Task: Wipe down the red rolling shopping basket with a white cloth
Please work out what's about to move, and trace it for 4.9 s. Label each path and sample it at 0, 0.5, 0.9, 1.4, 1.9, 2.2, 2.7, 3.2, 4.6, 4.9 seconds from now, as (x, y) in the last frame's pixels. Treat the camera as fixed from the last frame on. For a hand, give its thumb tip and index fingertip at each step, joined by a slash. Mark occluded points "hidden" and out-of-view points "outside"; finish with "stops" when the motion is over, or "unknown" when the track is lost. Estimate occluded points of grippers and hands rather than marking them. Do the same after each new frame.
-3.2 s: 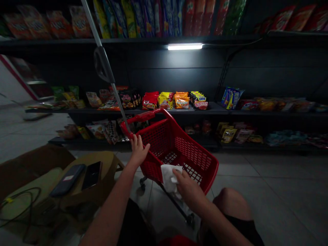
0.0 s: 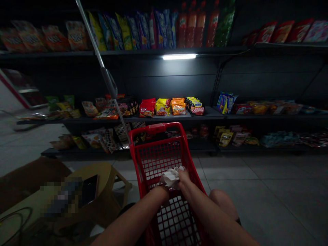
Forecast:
red rolling shopping basket: hidden hidden hidden (169, 181) (169, 165) (166, 161) (164, 164) (177, 165) (172, 160) (171, 160)
white cloth: hidden (168, 178) (175, 171) (194, 132) (182, 132) (177, 132) (173, 153) (177, 135) (184, 95) (164, 96)

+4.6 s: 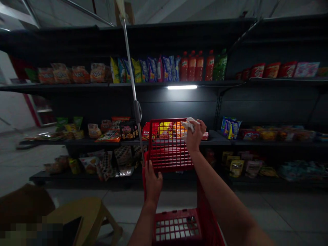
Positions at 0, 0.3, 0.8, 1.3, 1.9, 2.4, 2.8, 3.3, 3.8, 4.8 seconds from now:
white cloth: (189, 125) (168, 125) (179, 120) (183, 120) (173, 121) (177, 122) (158, 141) (157, 145) (156, 149) (171, 143)
left hand: (158, 172)/(151, 161) (158, 171)/(151, 160) (159, 171)/(153, 161) (159, 171)/(152, 161) (159, 171)/(154, 162) (161, 175)/(156, 163) (161, 178)/(158, 166) stops
right hand: (190, 127)/(189, 122) (157, 135)/(150, 126) (167, 125)/(163, 119) (182, 121)/(180, 116) (169, 130)/(164, 125) (176, 131)/(172, 124) (157, 145)/(151, 143) (157, 154)/(152, 149) (154, 155)/(149, 154) (172, 148)/(167, 142)

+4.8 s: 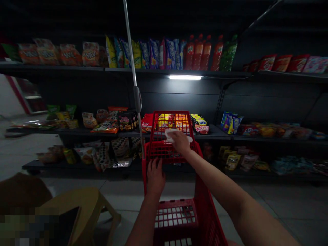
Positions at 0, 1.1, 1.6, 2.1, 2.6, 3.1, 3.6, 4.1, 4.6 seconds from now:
red rolling shopping basket: (174, 195) (178, 199) (177, 200) (174, 200) (176, 201) (177, 202) (175, 199) (177, 204) (175, 201)
white cloth: (173, 135) (184, 150) (184, 156) (175, 158) (165, 159) (173, 164) (176, 167) (167, 168) (167, 166)
left hand: (160, 171)/(161, 159) (161, 172)/(162, 159) (161, 172)/(161, 161) (159, 172)/(162, 167) (153, 167)/(154, 159) (155, 167)/(157, 163) (155, 168)/(157, 164) stops
right hand: (174, 141)/(170, 134) (184, 154)/(179, 150) (184, 159)/(181, 154) unknown

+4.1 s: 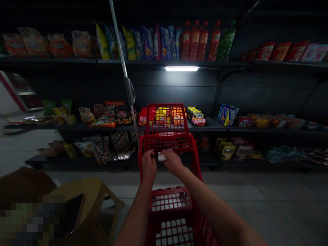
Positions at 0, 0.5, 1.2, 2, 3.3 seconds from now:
white cloth: (162, 157) (163, 156) (172, 153) (175, 161) hidden
left hand: (151, 158)/(154, 154) (152, 158)/(155, 154) (155, 159)/(159, 156) (153, 160)/(157, 159) (155, 160)/(159, 160)
right hand: (164, 158)/(160, 155) (165, 156)/(162, 154) (175, 159)/(169, 154) (175, 149)/(175, 150) unknown

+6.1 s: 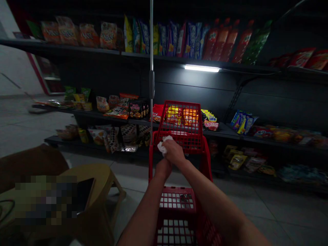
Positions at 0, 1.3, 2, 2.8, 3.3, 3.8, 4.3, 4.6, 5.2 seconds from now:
white cloth: (165, 145) (168, 139) (174, 145) (175, 147) (168, 159) (180, 152) (179, 151) (177, 149) (181, 152)
left hand: (170, 159)/(172, 157) (164, 157)/(164, 148) (159, 153)/(161, 150) (159, 153)/(158, 147) (160, 153)/(159, 147) (161, 152)/(161, 147) (161, 153)/(162, 147) (162, 154)/(164, 148) (165, 157)/(169, 151)
right hand: (164, 149)/(161, 147) (161, 145)/(158, 143) (160, 148)/(158, 147) (162, 152)/(161, 150) (166, 152)/(165, 150) (166, 151)/(164, 148) (170, 155)/(167, 151) (171, 149)/(170, 147) (177, 153)/(173, 150)

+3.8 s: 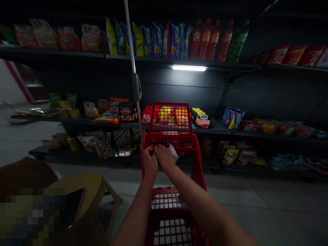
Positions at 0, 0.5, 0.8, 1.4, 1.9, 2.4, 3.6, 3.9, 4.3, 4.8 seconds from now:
white cloth: (172, 152) (170, 152) (168, 150) (173, 153) (176, 153) (183, 151) (191, 150) (186, 144) (184, 144) (180, 145)
left hand: (152, 155)/(152, 150) (152, 156)/(152, 150) (154, 157)/(155, 151) (157, 160)/(160, 153) (159, 161)/(164, 153) (161, 162)/(165, 153) (161, 160)/(164, 154) (161, 160)/(164, 153) stops
right hand: (157, 153)/(155, 150) (162, 156)/(159, 153) (163, 150)/(161, 149) (168, 154)/(165, 152) (172, 156)/(167, 150) (181, 155)/(177, 148) (191, 152)/(186, 146) (185, 144)/(184, 134) (185, 138)/(184, 136) (180, 142)/(176, 135)

